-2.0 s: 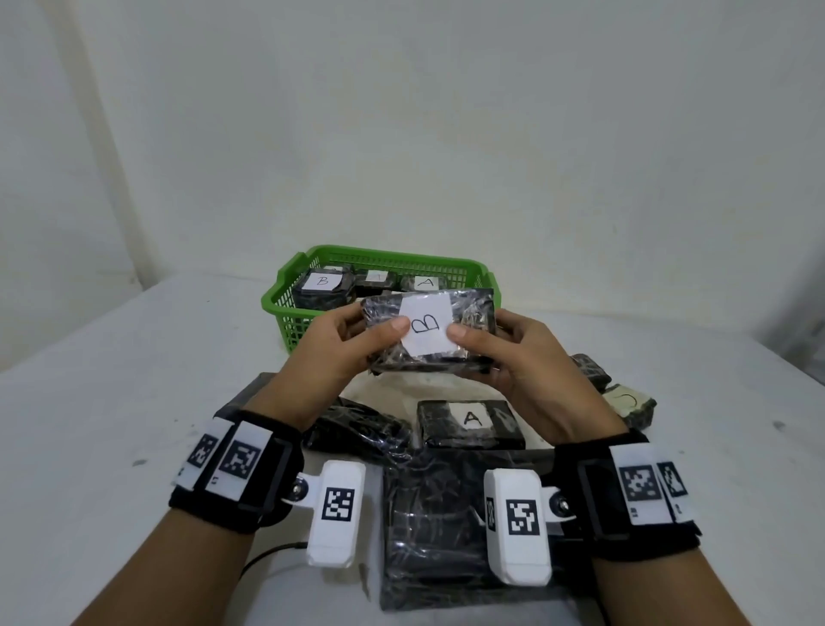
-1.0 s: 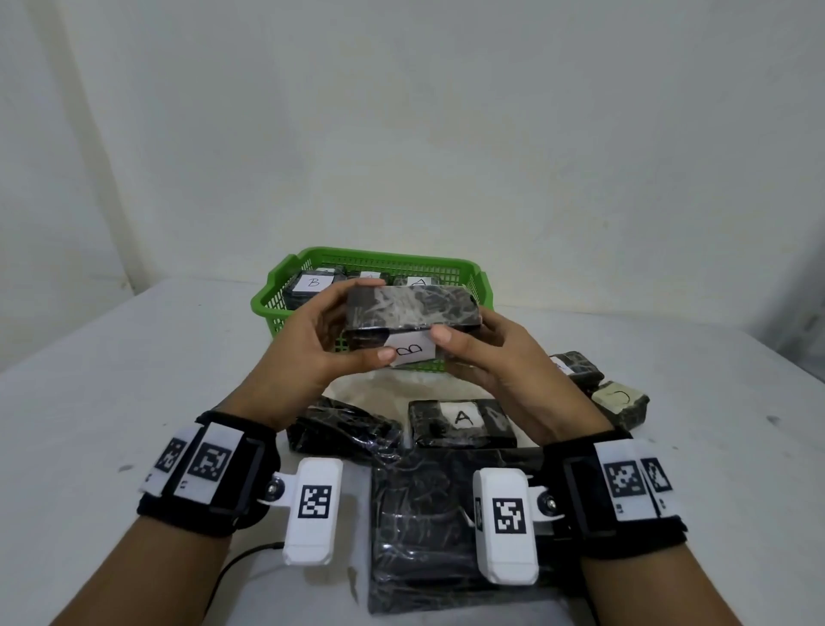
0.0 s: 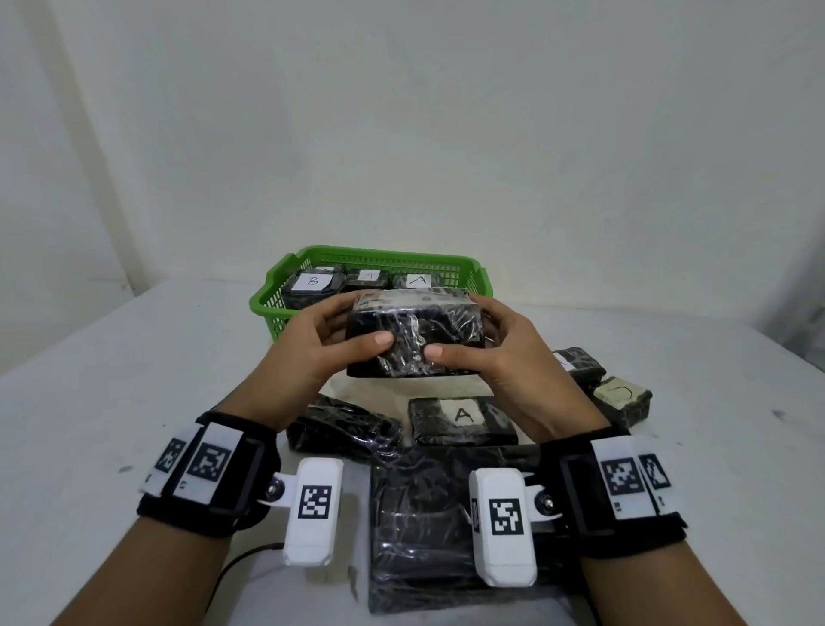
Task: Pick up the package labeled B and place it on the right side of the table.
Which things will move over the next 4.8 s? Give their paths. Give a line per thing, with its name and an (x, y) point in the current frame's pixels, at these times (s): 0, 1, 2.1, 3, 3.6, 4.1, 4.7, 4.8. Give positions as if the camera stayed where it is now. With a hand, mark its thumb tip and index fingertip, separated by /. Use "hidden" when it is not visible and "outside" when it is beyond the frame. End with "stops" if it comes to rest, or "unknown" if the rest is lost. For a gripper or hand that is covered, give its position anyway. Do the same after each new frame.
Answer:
black wrapped package labeled B: (415, 333) (418, 332) (409, 335) (417, 331) (406, 326) (396, 323) (416, 344) (417, 341)
left hand: (393, 344)/(383, 298) (394, 339)/(390, 302) (397, 329)/(405, 310) (402, 350)/(394, 296) (404, 320)/(374, 261) (399, 365)/(387, 296) (408, 335)/(399, 301) (415, 335)/(415, 314)
right hand: (420, 349)/(452, 293) (430, 341)/(464, 310) (424, 332)/(422, 303) (423, 334)/(419, 306) (425, 340)/(416, 316) (431, 318)/(406, 321) (413, 330)/(403, 322) (418, 327)/(410, 318)

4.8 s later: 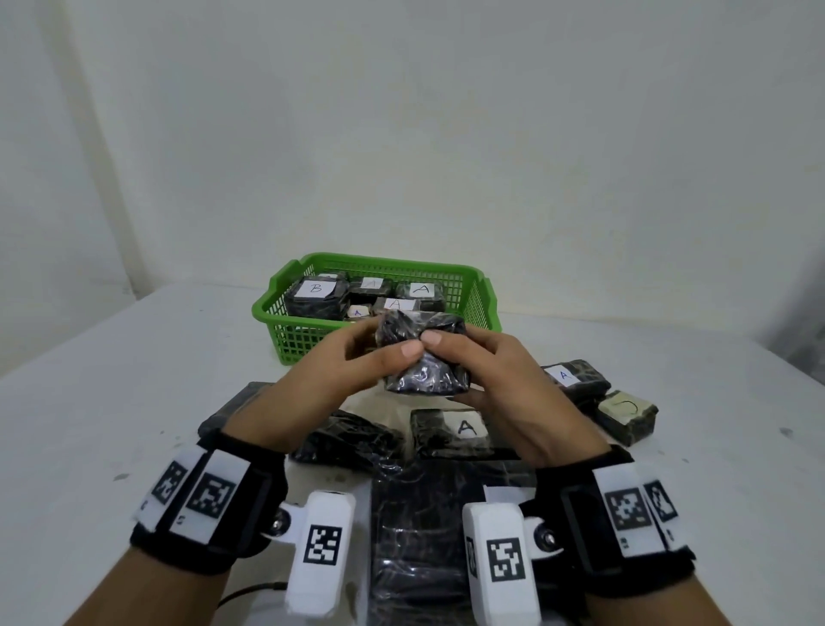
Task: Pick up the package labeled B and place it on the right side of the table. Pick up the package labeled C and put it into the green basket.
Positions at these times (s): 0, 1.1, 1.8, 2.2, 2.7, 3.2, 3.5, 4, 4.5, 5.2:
black wrapped package labeled B: (423, 352) (730, 306) (725, 371) stops
small package with cream label C: (627, 417) (627, 417) (627, 417) (627, 417) (618, 427) (639, 350) (549, 295) (397, 288) (369, 309) (365, 315)
left hand: (421, 346)/(419, 324) (736, 286)/(708, 312) (719, 351)/(692, 356) (690, 342)/(658, 347) (662, 427)/(619, 397) (651, 353)/(650, 326) (558, 330)/(568, 274) (397, 312)/(404, 268) (355, 329)/(364, 286) (352, 329)/(362, 294)
right hand: (423, 339)/(415, 328) (746, 282)/(720, 310) (729, 351)/(738, 370) (766, 332)/(778, 326) (648, 419)/(619, 377) (653, 365)/(638, 335) (562, 297)/(549, 284) (398, 288)/(406, 280) (365, 312)/(372, 297) (368, 327)/(376, 289)

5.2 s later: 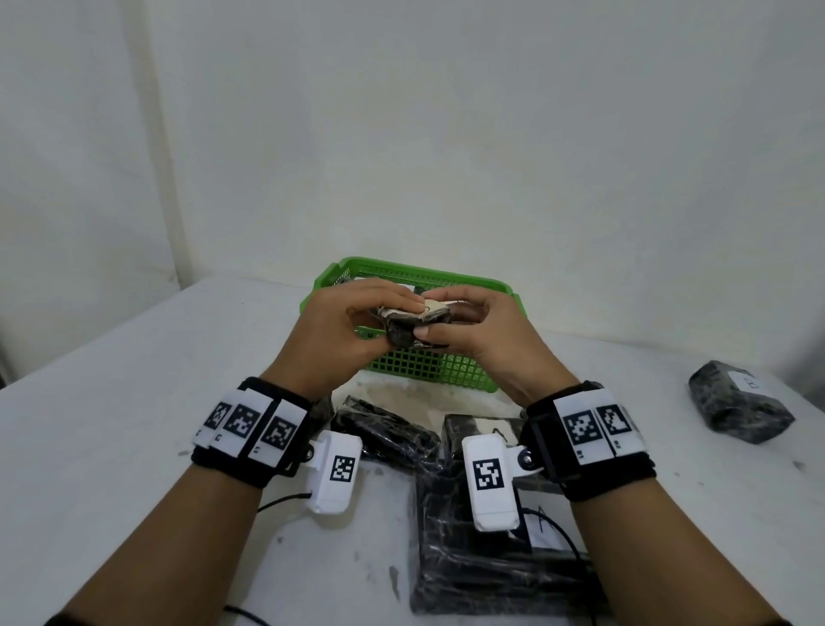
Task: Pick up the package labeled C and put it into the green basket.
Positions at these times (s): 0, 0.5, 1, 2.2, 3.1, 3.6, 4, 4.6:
small package with cream label C: (415, 324) (423, 316) (420, 316) (420, 331) (429, 325) (425, 325) (431, 332) (428, 325)
left hand: (404, 336)/(417, 305) (426, 350)/(419, 279) (419, 347)/(415, 298) (410, 350)/(424, 309) (420, 347)/(417, 299) (423, 353)/(421, 301) (425, 348)/(425, 293) (421, 346)/(424, 305)
right hand: (419, 336)/(426, 301) (436, 328)/(441, 300) (434, 329)/(437, 314) (434, 336)/(432, 320) (435, 357)/(443, 305) (440, 337)/(446, 325) (437, 346)/(442, 316) (439, 331)/(438, 308)

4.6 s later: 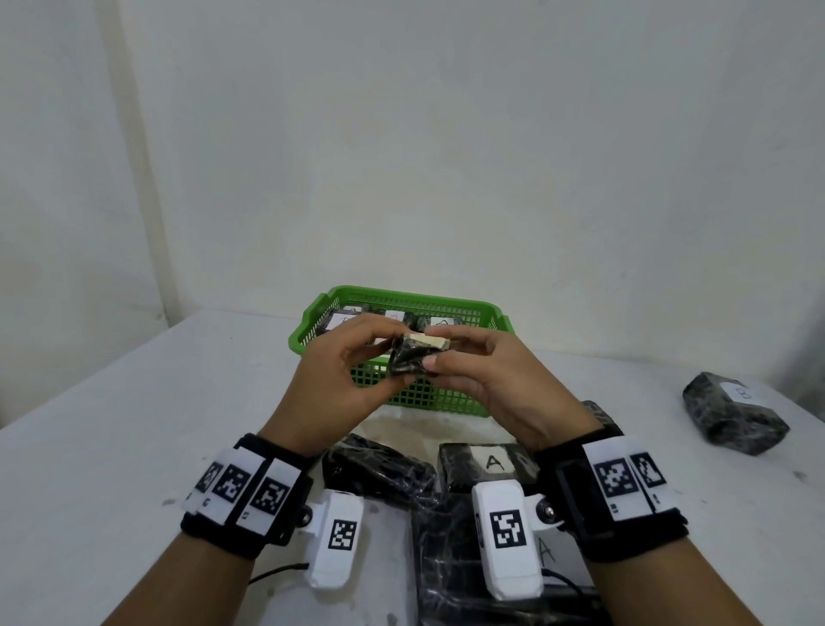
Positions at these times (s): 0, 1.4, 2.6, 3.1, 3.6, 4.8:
small package with cream label C: (416, 354) (418, 364) (419, 365) (462, 352) (472, 336) hidden
left hand: (410, 377)/(411, 335) (412, 375)/(410, 329) (416, 374)/(407, 317) (446, 354)/(452, 329) (380, 310)/(377, 305) (315, 324)/(310, 324)
right hand: (428, 361)/(425, 337) (424, 375)/(429, 329) (424, 354)/(428, 342) (469, 336)/(463, 324) (476, 329)/(480, 330) (455, 362)/(470, 371)

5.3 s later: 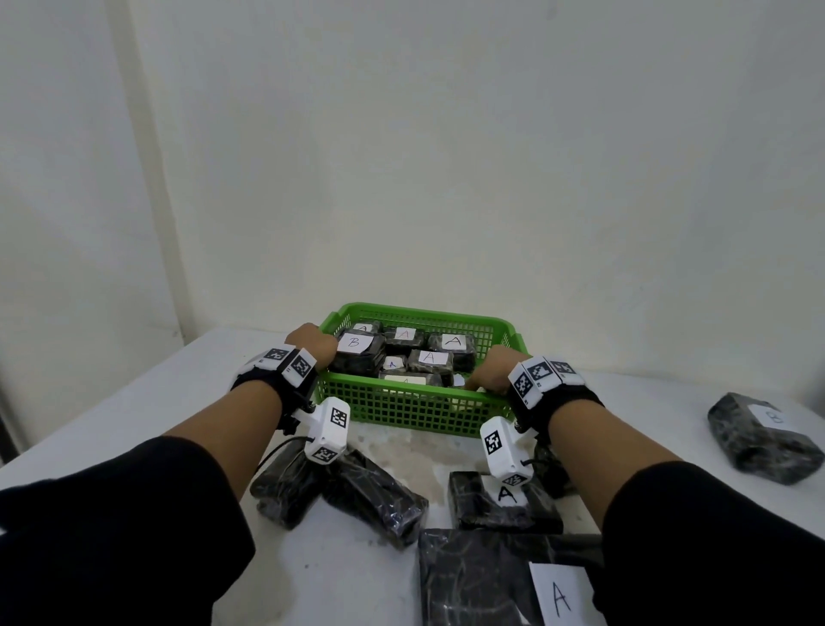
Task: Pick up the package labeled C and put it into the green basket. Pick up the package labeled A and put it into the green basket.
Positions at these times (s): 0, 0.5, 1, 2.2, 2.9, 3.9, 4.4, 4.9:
long black wrapped package labeled A: (375, 497) (375, 497) (375, 497) (358, 475) (449, 396) (457, 416) (463, 421) (469, 427)
left hand: (325, 347)/(323, 353) (329, 340)/(316, 350) (316, 351)/(313, 359) (352, 468)/(372, 444) (429, 388)/(432, 369) (427, 407)/(436, 395) (440, 433)/(438, 386) (433, 408)/(444, 404)
right hand: (468, 387)/(485, 394) (477, 381)/(491, 384) (475, 382)/(493, 384) (379, 487)/(374, 445) (455, 394)/(462, 372) (486, 419)/(485, 396) (485, 417)/(489, 378) (487, 411)/(492, 383)

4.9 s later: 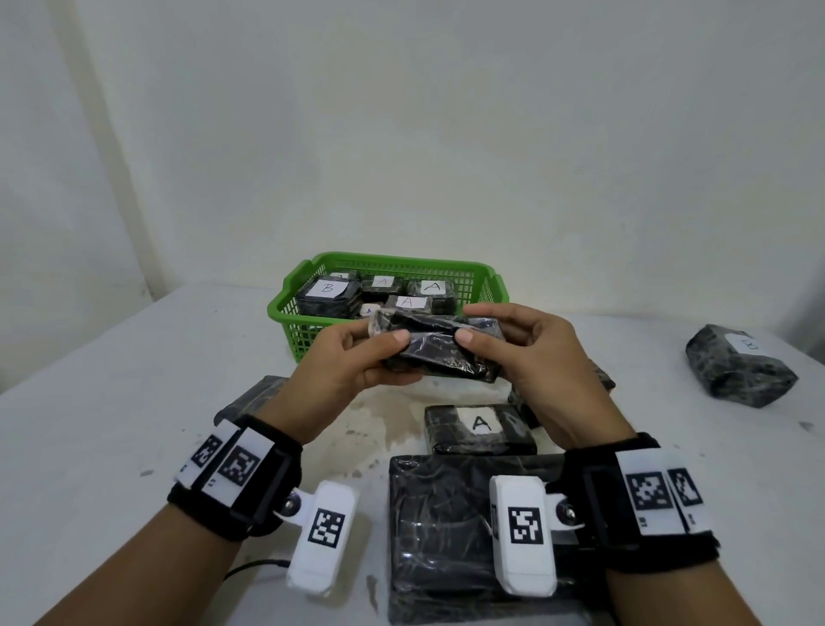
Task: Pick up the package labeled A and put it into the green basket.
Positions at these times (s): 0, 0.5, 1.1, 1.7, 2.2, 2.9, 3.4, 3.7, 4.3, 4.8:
long black wrapped package labeled A: (436, 346) (429, 334) (434, 342) (426, 330) (432, 357) (424, 332) (423, 348) (422, 355) (413, 343) (426, 339)
left hand: (401, 334)/(415, 335) (401, 359)/(398, 316) (406, 346)/(409, 320) (395, 357)/(394, 302) (399, 347)/(413, 325) (402, 360)/(405, 313) (408, 335)/(405, 294) (417, 351)/(420, 313) (422, 361)/(431, 321) (429, 369)/(405, 283)
right hand: (457, 334)/(463, 308) (456, 347)/(465, 298) (457, 350)/(460, 320) (453, 362)/(462, 304) (448, 346)/(458, 310) (453, 327)/(452, 283) (433, 367)/(438, 310) (424, 359)/(435, 306) (432, 362)/(442, 305) (432, 351)/(427, 337)

